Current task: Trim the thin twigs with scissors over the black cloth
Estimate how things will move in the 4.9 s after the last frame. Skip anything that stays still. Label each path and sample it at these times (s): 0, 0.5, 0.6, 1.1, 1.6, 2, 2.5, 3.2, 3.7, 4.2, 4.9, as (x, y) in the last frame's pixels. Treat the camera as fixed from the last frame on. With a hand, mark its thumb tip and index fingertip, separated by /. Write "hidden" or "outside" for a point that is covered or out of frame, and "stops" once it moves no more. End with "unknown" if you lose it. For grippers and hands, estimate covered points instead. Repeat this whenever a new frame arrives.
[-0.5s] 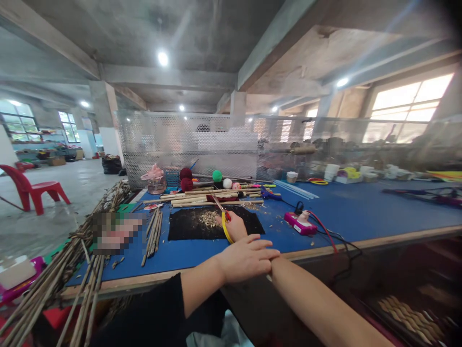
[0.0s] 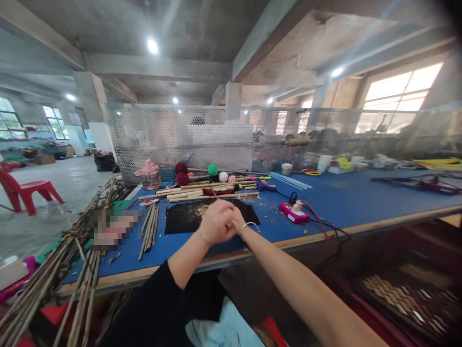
yellow and red handled scissors: (229, 204) (237, 200) (233, 201) (237, 200) (222, 203) (224, 202) (216, 208) stops
short thin twig: hidden hidden hidden hidden (193, 201) (199, 201) (199, 202) (202, 207) (205, 209) stops
right hand: (217, 211)/(219, 212) (234, 203)/(238, 204) (230, 203)/(235, 205) (233, 200)/(237, 200) (224, 205)/(221, 203) (221, 205)/(222, 203) (213, 213)/(219, 209) (213, 215)/(220, 207) (214, 214)/(220, 208) stops

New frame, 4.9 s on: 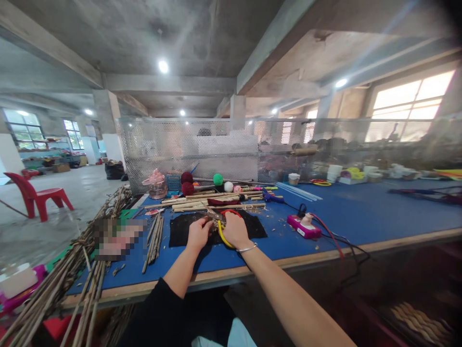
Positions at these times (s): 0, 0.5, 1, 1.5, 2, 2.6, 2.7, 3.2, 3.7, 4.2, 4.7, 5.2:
left hand: (213, 223)/(214, 221) (211, 224)/(213, 221) (210, 223)/(212, 220) (208, 223)/(210, 227) (209, 223)/(210, 224) (210, 224)/(210, 224) (210, 224)/(210, 225) (210, 223)/(211, 227) (210, 224)/(210, 228) (209, 223)/(209, 229) (209, 224)/(209, 231) (207, 222)/(209, 223)

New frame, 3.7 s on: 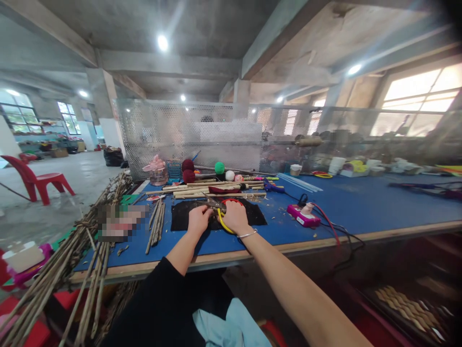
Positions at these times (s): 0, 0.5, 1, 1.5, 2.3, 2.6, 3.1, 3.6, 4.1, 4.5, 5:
yellow and red handled scissors: (219, 208) (219, 209) (218, 211) (220, 209) (221, 197) (224, 196) (219, 208) stops
short thin twig: (210, 207) (209, 207) (209, 208) (205, 203) (202, 200) (203, 200) (207, 203) stops
left hand: (211, 210)/(211, 214) (210, 210)/(210, 215) (210, 210)/(210, 216) (208, 208)/(211, 210) (204, 206)/(207, 205) (205, 207)/(208, 205) (208, 207)/(212, 205) (208, 207)/(212, 209) (208, 208)/(211, 212) stops
right hand: (219, 215)/(227, 207) (221, 212)/(227, 210) (224, 214)/(225, 212) (222, 212)/(227, 210) (224, 201)/(229, 197) (227, 197)/(231, 194) (213, 216)/(223, 209) (211, 216)/(223, 208) stops

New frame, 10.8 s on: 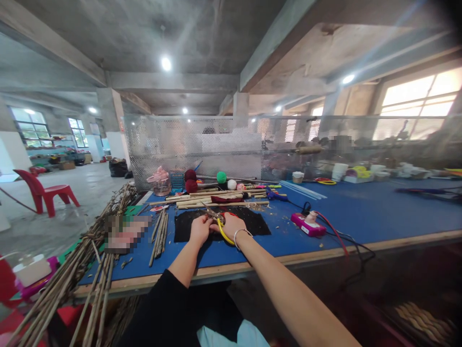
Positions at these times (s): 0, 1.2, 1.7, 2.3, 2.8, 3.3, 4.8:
left hand: (214, 219)/(215, 220) (211, 219)/(212, 218) (211, 218)/(211, 218) (210, 216)/(213, 214) (208, 216)/(208, 215) (210, 219)/(210, 217) (211, 221)/(210, 222)

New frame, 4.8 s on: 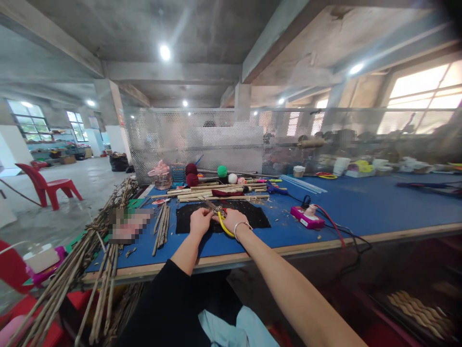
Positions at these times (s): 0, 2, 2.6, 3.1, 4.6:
left hand: (212, 213)/(211, 214) (207, 203)/(212, 207) (214, 210)/(214, 208) stops
right hand: (214, 218)/(224, 217) (218, 216)/(225, 215) (215, 222)/(223, 211) (223, 218)/(224, 215) (223, 217)/(224, 212)

